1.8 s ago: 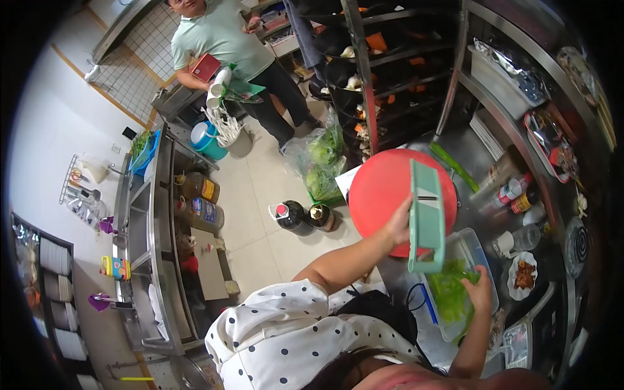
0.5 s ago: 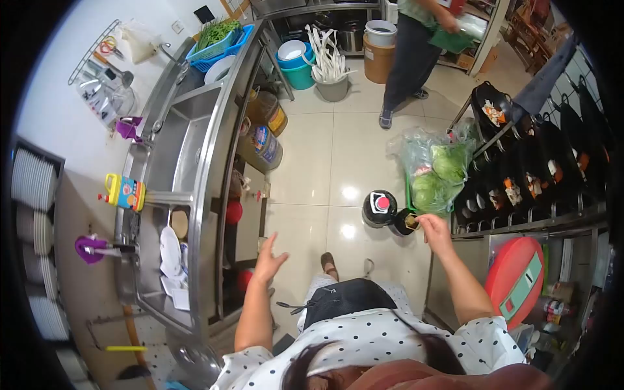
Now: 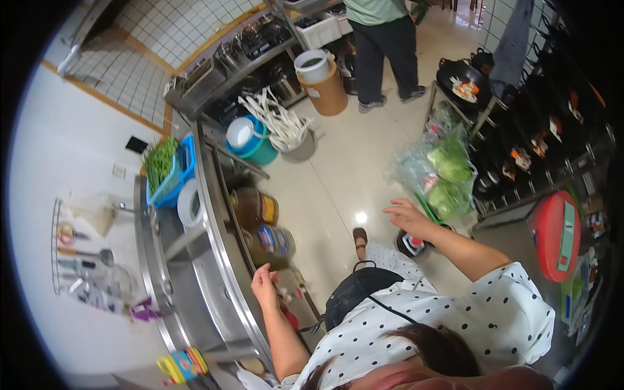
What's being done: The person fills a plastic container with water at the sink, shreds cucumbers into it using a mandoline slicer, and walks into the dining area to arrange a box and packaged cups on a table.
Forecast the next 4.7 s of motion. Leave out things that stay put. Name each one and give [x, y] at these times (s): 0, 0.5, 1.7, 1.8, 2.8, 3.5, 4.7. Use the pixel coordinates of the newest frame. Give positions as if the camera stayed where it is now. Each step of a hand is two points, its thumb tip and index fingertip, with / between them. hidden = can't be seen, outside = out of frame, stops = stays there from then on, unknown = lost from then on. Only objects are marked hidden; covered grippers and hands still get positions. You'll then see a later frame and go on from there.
left hand: [265, 268]/[268, 265] [276, 165]/[275, 167] outside outside outside [550, 33]/[552, 35] unknown
right hand: [390, 225]/[386, 218] [373, 143]/[376, 140] outside outside unknown

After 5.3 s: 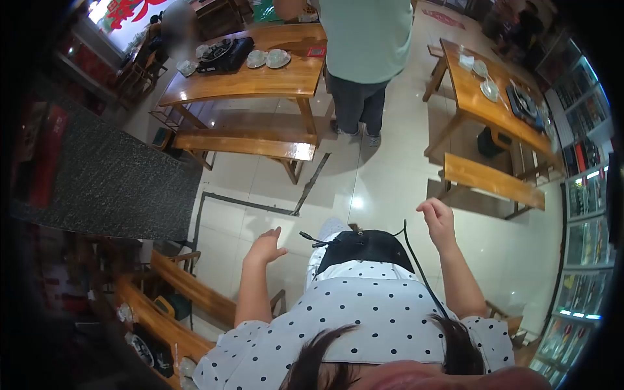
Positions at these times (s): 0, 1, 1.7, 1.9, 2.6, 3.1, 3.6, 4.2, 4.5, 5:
left hand: [287, 247]/[280, 225] [308, 109]/[294, 96] [299, 101]/[289, 87] [302, 99]/[292, 85] [306, 91]/[299, 75] [308, 92]/[303, 77] [307, 93]/[303, 76] [300, 90]/[293, 72] [302, 87]/[298, 70] [275, 76]/[276, 64]
right hand: [424, 205]/[420, 212] [398, 78]/[392, 67] [384, 69]/[381, 57] [385, 68]/[382, 55] [388, 66]/[385, 56] [393, 65]/[391, 55] [456, 32]/[466, 28] [340, 33]/[349, 39] [358, 47]/[367, 56] [393, 58]/[393, 56]

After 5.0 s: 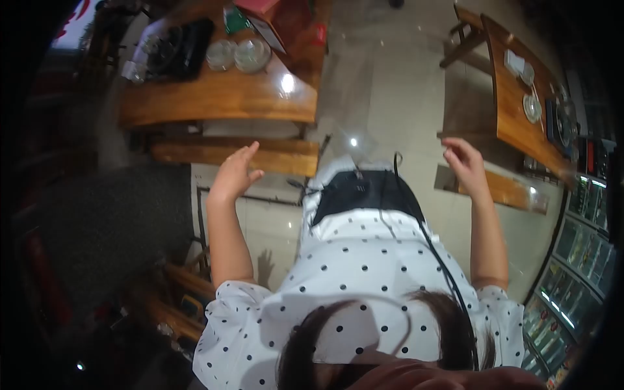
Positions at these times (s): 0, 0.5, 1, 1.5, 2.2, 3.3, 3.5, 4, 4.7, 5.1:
red gift box: [276, 19] [276, 19] [282, 17] [286, 11] [275, 3] outside outside outside outside outside
pack of paper cups: [290, 2] [290, 2] [290, 2] [290, 2] outside outside outside outside outside outside
left hand: [258, 166]/[253, 135] [275, 11]/outside [277, 4]/outside outside outside outside outside outside outside outside
right hand: [441, 147]/[441, 138] [417, 57]/[416, 50] outside outside outside outside outside outside outside outside

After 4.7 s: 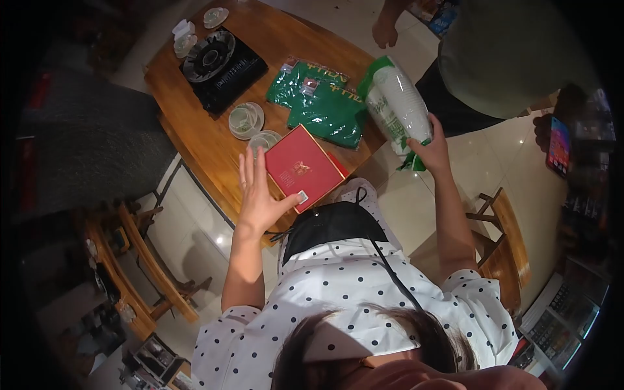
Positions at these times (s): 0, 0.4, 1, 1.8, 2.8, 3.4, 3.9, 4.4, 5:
red gift box: [302, 168] [307, 165] [306, 166] [287, 172] [295, 157] [293, 159] [292, 157] [295, 154] [308, 86]
pack of paper cups: [398, 110] [358, 104] [323, 102] [316, 85] [331, 86] stops
left hand: [299, 196]/[260, 147] [331, 198]/[279, 151] [329, 188]/[297, 140] [303, 193]/[280, 150] [320, 174]/[297, 126] [307, 128]/[274, 101] [309, 126]/[275, 101] [310, 139]/[295, 127] [315, 294]/[319, 296]
right hand: [411, 140]/[427, 116] [383, 116]/[379, 107] [346, 112]/[354, 97] [331, 88]/[331, 66] [427, 182]/[429, 176] [422, 178]/[424, 171] [427, 188]/[429, 183] [419, 189]/[421, 185] [313, 177]/[321, 165]

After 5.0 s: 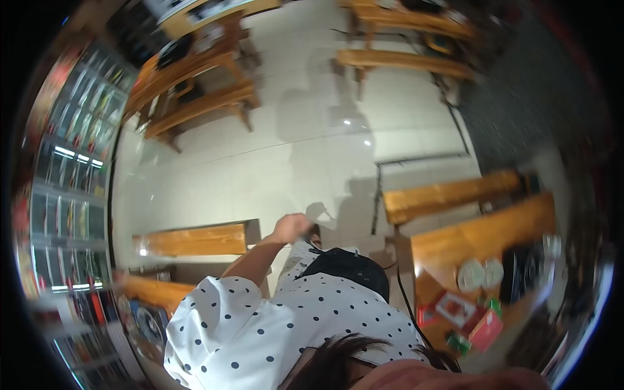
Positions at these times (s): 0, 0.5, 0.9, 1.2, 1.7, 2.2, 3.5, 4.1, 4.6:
left hand: [309, 224]/[303, 225] [285, 208]/[279, 198] [260, 182]/[253, 178] [256, 111]/[252, 110] outside outside outside unknown
right hand: [406, 276]/[408, 286] [396, 171]/[402, 172] [375, 97]/[373, 89] [364, 45]/[363, 37] [403, 32]/[403, 33] outside outside unknown

